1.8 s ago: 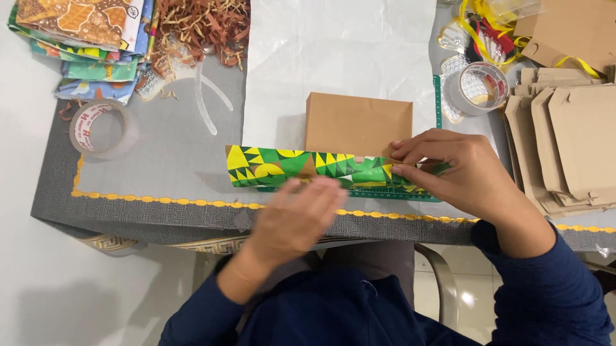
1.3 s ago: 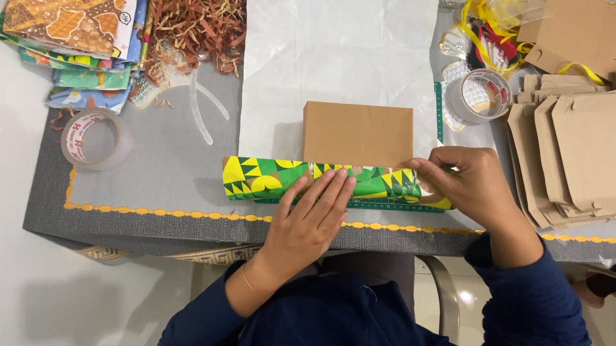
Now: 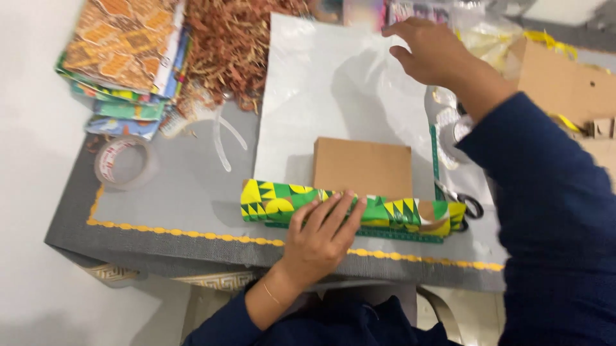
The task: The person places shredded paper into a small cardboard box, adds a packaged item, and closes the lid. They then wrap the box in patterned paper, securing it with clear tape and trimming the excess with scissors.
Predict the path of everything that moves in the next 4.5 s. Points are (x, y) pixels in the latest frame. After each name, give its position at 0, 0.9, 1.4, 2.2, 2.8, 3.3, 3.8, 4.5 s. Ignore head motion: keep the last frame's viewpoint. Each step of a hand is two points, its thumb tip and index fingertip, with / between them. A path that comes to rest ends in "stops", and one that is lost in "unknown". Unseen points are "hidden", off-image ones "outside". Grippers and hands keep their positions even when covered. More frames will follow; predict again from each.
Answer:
green and yellow patterned wrapping paper: (348, 139) (359, 143) (350, 224) (353, 199) (349, 198) (344, 196) stops
black-handled scissors: (462, 204) (462, 204) (462, 204) (462, 204) (476, 207) (430, 277) (405, 269) (396, 263)
left hand: (352, 221)/(364, 200) (351, 212)/(366, 201) (340, 237)/(348, 223) (326, 254)/(335, 256) (332, 254)/(343, 257) (329, 255)/(340, 257) (329, 255)/(332, 272) (327, 255)/(331, 277)

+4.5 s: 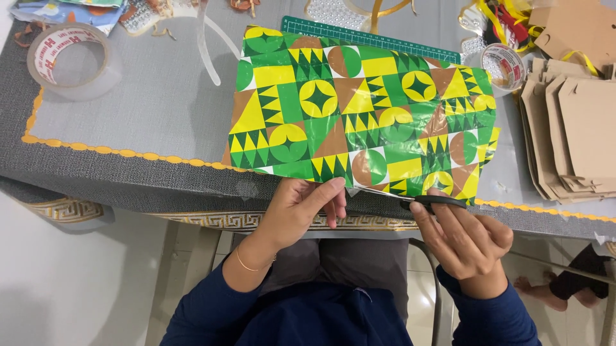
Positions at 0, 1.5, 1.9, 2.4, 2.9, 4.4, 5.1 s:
green and yellow patterned wrapping paper: (362, 115) (359, 116) (359, 115) (360, 115) (359, 116) (387, 126) (389, 107)
black-handled scissors: (414, 198) (407, 197) (406, 196) (406, 196) (405, 196) (515, 156) (515, 156)
left hand: (341, 184)/(342, 211) (338, 183)/(342, 214) (339, 183)/(342, 213) (340, 183)/(343, 212) (340, 183)/(342, 212) (354, 175)/(358, 169) (378, 192)/(381, 172)
right hand: (424, 207)/(413, 208) (422, 205)/(410, 204) (423, 206)/(409, 205) (419, 207)/(407, 204) (424, 207)/(405, 204) (412, 183)/(403, 187) (391, 157)/(386, 161)

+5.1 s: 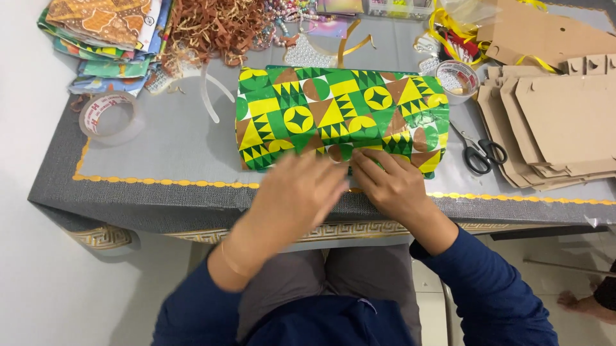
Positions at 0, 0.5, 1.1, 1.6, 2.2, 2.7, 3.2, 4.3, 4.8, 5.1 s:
large roll of clear tape: (111, 117) (111, 117) (111, 117) (111, 117) (315, 190) (345, 213) (317, 211) (293, 219) stops
left hand: (345, 188)/(346, 172) (330, 153)/(362, 86) (295, 149)/(322, 96) (161, 134)/(109, 104) (305, 225)/(321, 224) (330, 260)/(328, 235) (343, 244)/(334, 237) (336, 236)/(320, 230) (334, 233)/(311, 236) (324, 230)/(336, 223)
right hand: (359, 162)/(356, 166) (356, 162)/(353, 161) (368, 149)/(367, 120) (352, 171)/(368, 119) (365, 222)/(344, 191) (374, 243)/(358, 242) (340, 245)/(332, 233) (334, 233)/(338, 231) (344, 233)/(346, 235) (348, 231)/(349, 235)

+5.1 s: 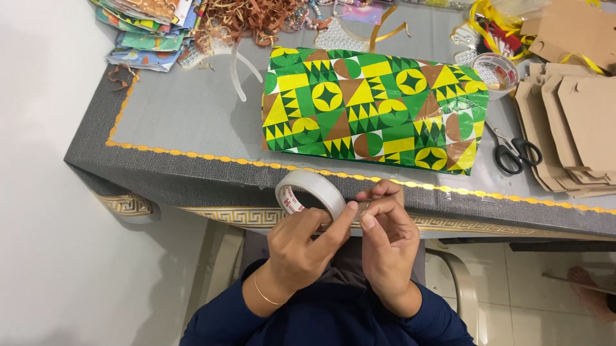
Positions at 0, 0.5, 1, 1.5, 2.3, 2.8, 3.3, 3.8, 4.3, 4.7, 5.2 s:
large roll of clear tape: (311, 198) (327, 219) (320, 232) (328, 241) (328, 246) (327, 244) (238, 203) (194, 141) stops
black-handled scissors: (511, 149) (511, 149) (512, 160) (395, 243) (383, 239) (379, 240) (429, 196) (407, 206) (375, 220) (374, 224) (375, 226)
small piece of clear tape: hidden hidden hidden hidden hidden (344, 197) (193, 156) (223, 102) (333, 134) (324, 133) (340, 175)
left hand: (341, 214)/(354, 207) (338, 226)/(341, 208) (333, 227)/(333, 199) (341, 238)/(344, 209) (345, 245)/(350, 217) (345, 250)/(346, 202) (257, 208)/(223, 192) (264, 143)/(235, 118) (337, 197)/(323, 139) (336, 202)/(319, 144) (336, 201)/(344, 182)
right hand: (365, 217)/(365, 221) (449, 221)/(421, 207) (523, 170)/(532, 157) (404, 267)/(399, 229) (398, 251)/(383, 225) (390, 261)/(381, 219) (434, 219)/(441, 182) (405, 217)/(431, 185) (378, 228)/(394, 208) (377, 232)/(389, 211) (381, 233)/(395, 203)

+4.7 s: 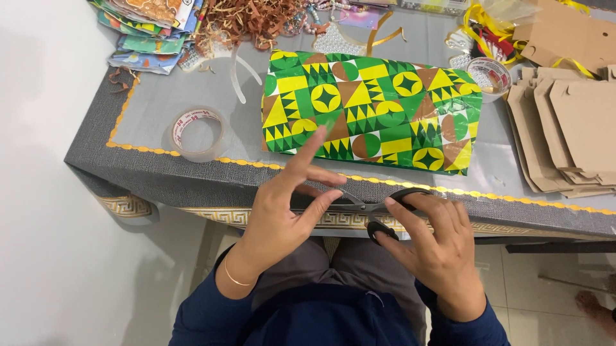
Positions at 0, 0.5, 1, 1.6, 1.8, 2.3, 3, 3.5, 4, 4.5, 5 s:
green and yellow patterned wrapping paper: (371, 111) (371, 111) (371, 111) (371, 111) (371, 111) (371, 111) (371, 113) (368, 103) (370, 102) (365, 71) (389, 76)
black-handled scissors: (376, 211) (377, 212) (505, 164) (511, 157) stops
small piece of clear tape: (327, 125) (342, 166) (337, 149) (362, 166) (372, 171) (432, 142) hidden hidden hidden hidden hidden
left hand: (339, 193)/(323, 135) (339, 192)/(348, 171) (341, 210)/(335, 150) (363, 233)/(358, 165) (367, 242)/(363, 173) (356, 220)/(355, 164) (360, 119)/(356, 76) (343, 131)/(354, 105) (341, 131)/(356, 108) (339, 141)/(319, 122) (382, 127)/(345, 26)
right hand: (377, 225)/(390, 204) (382, 226)/(395, 196) (506, 168)/(531, 167) (426, 174)/(416, 167) (384, 176)/(370, 163) (427, 149)/(426, 147) (382, 118)/(380, 52) (378, 136)/(381, 82) (370, 149)/(373, 74) (389, 125)/(409, 13) (392, 111)/(489, 36)

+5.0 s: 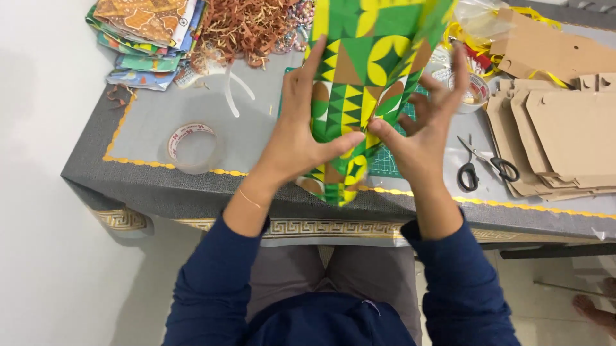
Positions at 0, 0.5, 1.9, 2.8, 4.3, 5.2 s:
green and yellow patterned wrapping paper: (364, 86) (371, 127) stops
left hand: (361, 134)/(322, 43) (352, 159)/(370, 110) (278, 140)/(290, 117) (357, 153)/(358, 152) (358, 153)/(358, 151) (351, 190)/(344, 160)
right hand: (370, 119)/(452, 50) (368, 166)/(431, 147) (380, 163)/(400, 137) (385, 176)/(386, 160) (382, 155)/(387, 156) (369, 192)/(362, 180)

